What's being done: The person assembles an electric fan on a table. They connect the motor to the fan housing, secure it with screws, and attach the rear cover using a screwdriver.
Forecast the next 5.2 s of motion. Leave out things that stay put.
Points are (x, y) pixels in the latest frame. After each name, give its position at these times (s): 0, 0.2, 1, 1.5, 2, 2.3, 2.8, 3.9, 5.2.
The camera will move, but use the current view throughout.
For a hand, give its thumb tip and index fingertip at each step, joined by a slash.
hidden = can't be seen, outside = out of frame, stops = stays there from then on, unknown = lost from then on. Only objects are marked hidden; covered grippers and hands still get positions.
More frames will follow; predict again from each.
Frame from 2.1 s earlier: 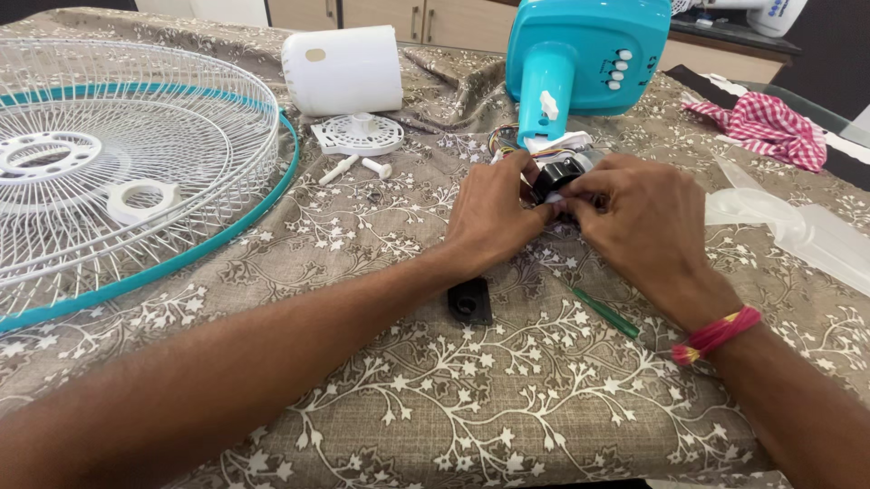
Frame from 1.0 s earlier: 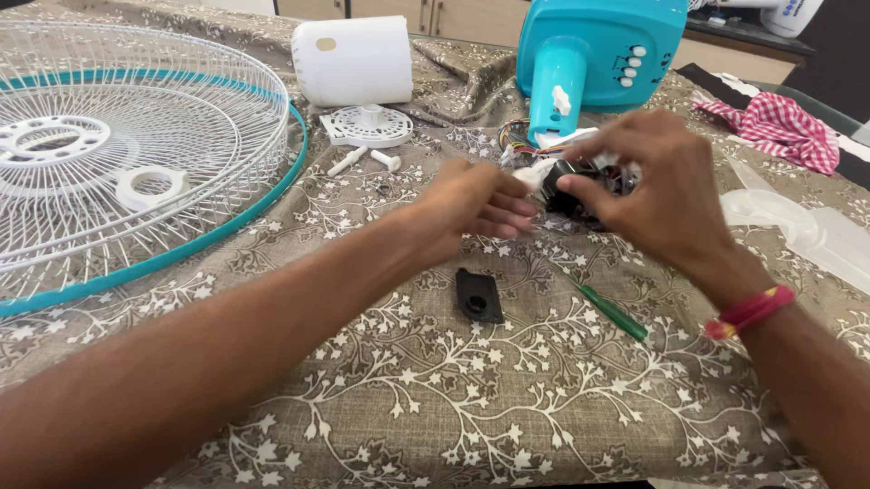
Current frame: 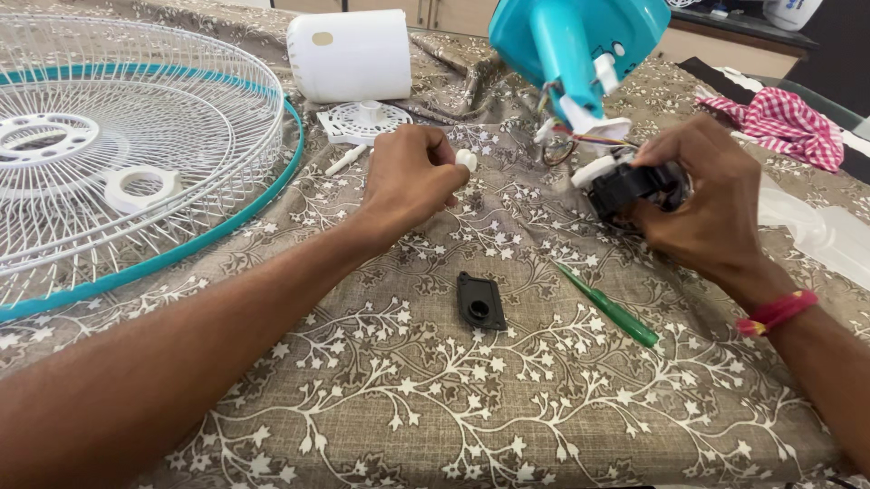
black and grey fan motor: (636, 190) (650, 193) (634, 207) (653, 204) (663, 199) (662, 200) (657, 197) (650, 201) (658, 194)
teal fan base with neck: (574, 43) (590, 44) (552, 51) (568, 50) (568, 50) (568, 50) (568, 50) (561, 48) (588, 53)
small white plastic gear: (466, 160) (465, 158) (576, 168) (616, 178) (621, 176) (625, 175) (627, 168) (611, 159) (597, 148)
left hand: (450, 174)/(449, 178) (446, 173)/(449, 175) (563, 177)/(552, 177) (588, 190)/(599, 155) (603, 183)/(610, 157) (599, 182)/(597, 165) (624, 177)/(622, 167) (605, 164)/(597, 157) (584, 142)/(583, 148)
right hand: (632, 189)/(648, 166) (643, 189)/(670, 176) (632, 214)/(651, 198) (623, 206)/(649, 185) (629, 209)/(669, 165) (623, 199)/(646, 162) (630, 200)/(651, 158) (623, 209)/(651, 153) (635, 186)/(662, 161)

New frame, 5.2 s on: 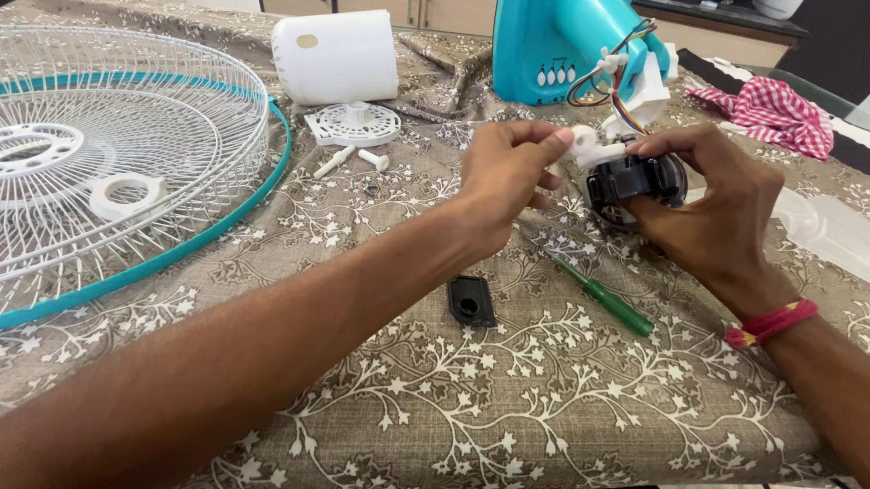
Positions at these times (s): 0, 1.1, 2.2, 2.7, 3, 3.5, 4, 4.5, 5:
black and grey fan motor: (635, 185) (595, 204) (565, 181) stops
teal fan base with neck: (568, 45) (521, 34) (443, 41) stops
small white plastic gear: (582, 140) (468, 159) (319, 122) (315, 128) (317, 103) (354, 125) (349, 119) (369, 123) (374, 124)
thin white plastic shaft: (334, 160) (334, 160) (334, 160) (366, 128) (391, 104) (356, 113) (368, 97) (370, 114) (366, 110)
left hand: (569, 134)/(569, 141) (459, 142)/(474, 147) (316, 138)/(312, 105) (327, 149)/(310, 109) (317, 124)/(319, 88) (370, 135)/(350, 96) (358, 122)/(347, 93) (384, 137)/(370, 104) (391, 135)/(366, 79)
right hand: (621, 178)/(646, 152) (595, 210)/(584, 183) (415, 144)/(401, 131) (345, 161)/(343, 150) (380, 121)/(379, 109) (394, 103)/(398, 101) (410, 82)/(410, 76) (389, 114)/(382, 100) (379, 99)/(417, 138)

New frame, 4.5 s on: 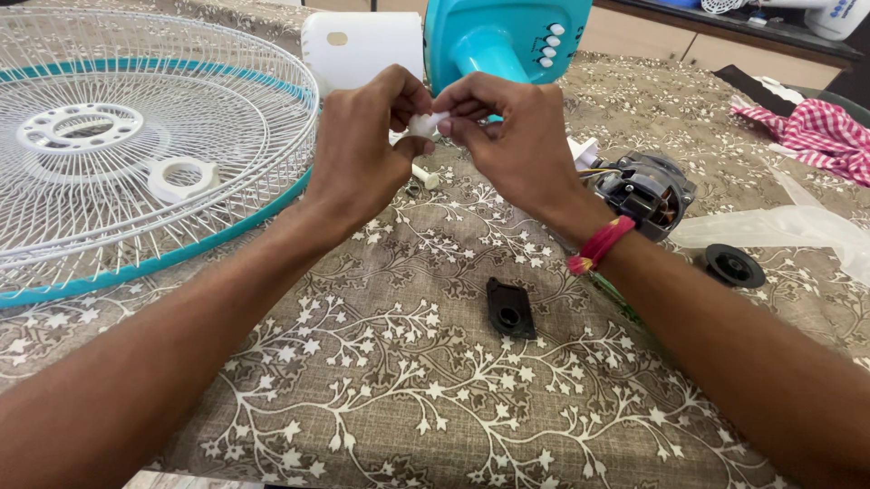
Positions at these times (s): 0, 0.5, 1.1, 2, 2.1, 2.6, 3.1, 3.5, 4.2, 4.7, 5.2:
black and grey fan motor: (643, 194) (643, 194) (643, 194) (643, 194) (643, 194) (643, 194) (643, 194) (643, 194) (643, 194) (661, 196) (662, 198)
small white plastic gear: (421, 126) (427, 127) (445, 108) (426, 122) (405, 117) (401, 132) (397, 149) (394, 162) stops
thin white plastic shaft: (439, 120) (438, 116) (434, 108) (434, 120) (441, 106) (406, 163) stops
left hand: (432, 140)/(422, 107) (440, 139)/(421, 82) (453, 127)/(414, 51) (440, 137)/(430, 110) (418, 128)/(408, 109) (355, 175)/(372, 161) (357, 166)/(368, 136) (390, 106)/(390, 99) (467, 190)/(450, 200) (545, 181)/(532, 177) (628, 272)/(589, 185)
right hand: (440, 119)/(435, 104) (434, 103)/(465, 143) (471, 85)/(470, 136) (465, 96)/(462, 131) (477, 91)/(471, 112) (427, 157)/(424, 150) (459, 143)/(453, 128) (598, 74)/(597, 72) (628, 127)/(605, 150) (667, 145)/(634, 150) (654, 172)/(633, 158)

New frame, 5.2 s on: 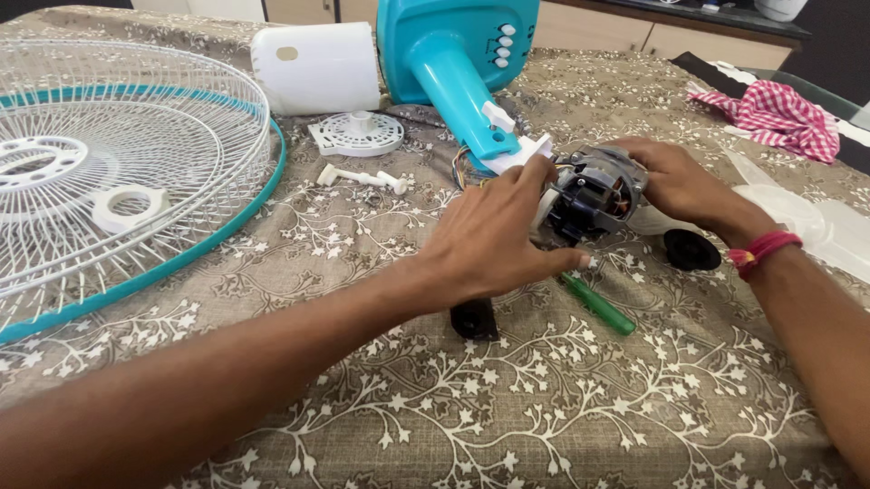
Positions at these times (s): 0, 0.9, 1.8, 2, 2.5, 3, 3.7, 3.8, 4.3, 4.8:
black and grey fan motor: (595, 192) (639, 166) (647, 180) (645, 181) (644, 179) (644, 179) (643, 181) (644, 181) (641, 178) (634, 176)
green screwdriver: (591, 299) (591, 299) (591, 299) (591, 299) (592, 292) (629, 275) (707, 201) (704, 203) (681, 184) (674, 187)
left hand: (583, 265)/(544, 181) (664, 197)/(596, 156) (616, 213)/(603, 182) (591, 197)/(607, 179) (521, 142)/(536, 122) (559, 172)/(548, 157) (596, 226)/(605, 162) (604, 229)/(610, 156) (629, 230)/(627, 148) (627, 226)/(626, 149)
right hand: (611, 164)/(592, 151) (668, 130)/(654, 152) (691, 153)/(675, 153) (706, 160)/(693, 159) (584, 267)/(613, 286) (632, 246)/(620, 263) (684, 181)/(701, 170) (680, 183)/(699, 175) (663, 170)/(678, 164) (650, 173)/(665, 164)

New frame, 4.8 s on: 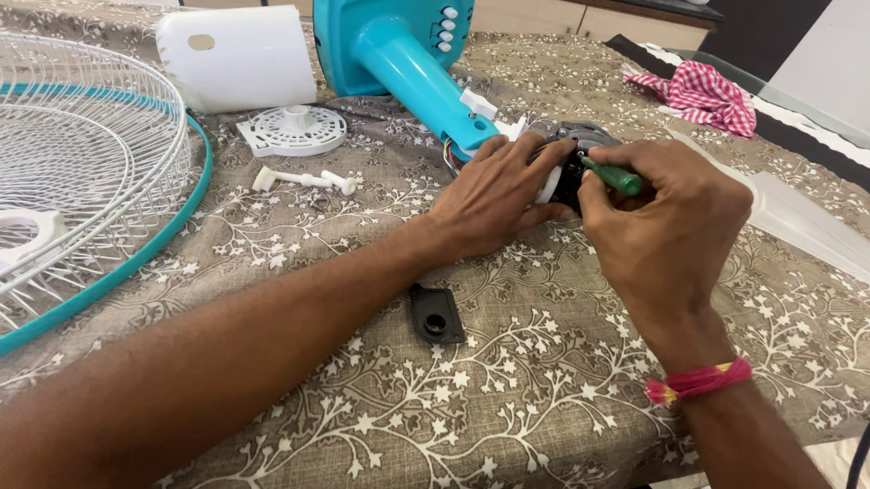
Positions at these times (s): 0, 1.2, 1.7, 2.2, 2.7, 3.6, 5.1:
green screwdriver: (612, 175) (614, 186) (618, 176) (610, 186) (659, 158) (634, 207) hidden
left hand: (571, 216)/(565, 139) (567, 213)/(564, 139) (570, 215)/(564, 143) (571, 215)/(564, 141) (574, 225)/(550, 129) (522, 220)/(543, 134) (475, 151)/(479, 163)
right hand: (589, 164)/(603, 155) (590, 176)/(596, 157) (589, 156)/(606, 161) (589, 174)/(580, 169) (647, 176)/(648, 177) (625, 188)/(639, 172) (583, 133)/(602, 119)

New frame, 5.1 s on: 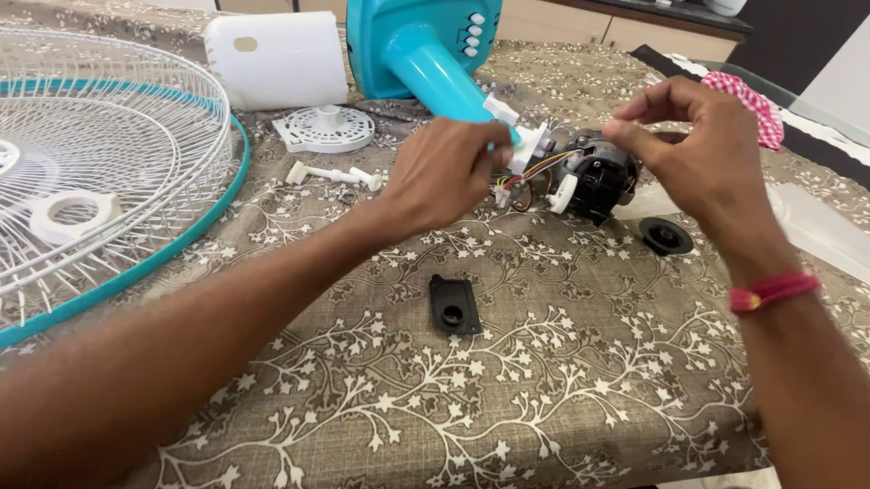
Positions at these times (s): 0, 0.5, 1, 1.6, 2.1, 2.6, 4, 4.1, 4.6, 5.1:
black and grey fan motor: (597, 177) (604, 173) (604, 172) (602, 172) (602, 170) (606, 173) (615, 176) stops
green screwdriver: hidden (493, 175) (494, 170) (495, 170) (497, 172) (503, 180) (509, 193) (512, 193) (517, 198) (512, 191)
left hand: (499, 150)/(503, 163) (512, 188)/(507, 180) (503, 182)/(503, 169) (513, 188)/(510, 174) (516, 186)/(511, 177) (498, 167)/(486, 171) (508, 203)/(513, 188) (510, 194)/(516, 185) (527, 181)/(506, 191) (513, 186)/(497, 194)
right hand: (607, 134)/(626, 122) (576, 220)/(586, 135) (579, 218)/(588, 135) (578, 217)/(588, 135) (578, 219)/(588, 135) (581, 219)/(589, 134) (595, 232)/(585, 135) (596, 232)/(586, 135) (601, 232)/(591, 133) (598, 229)/(594, 136)

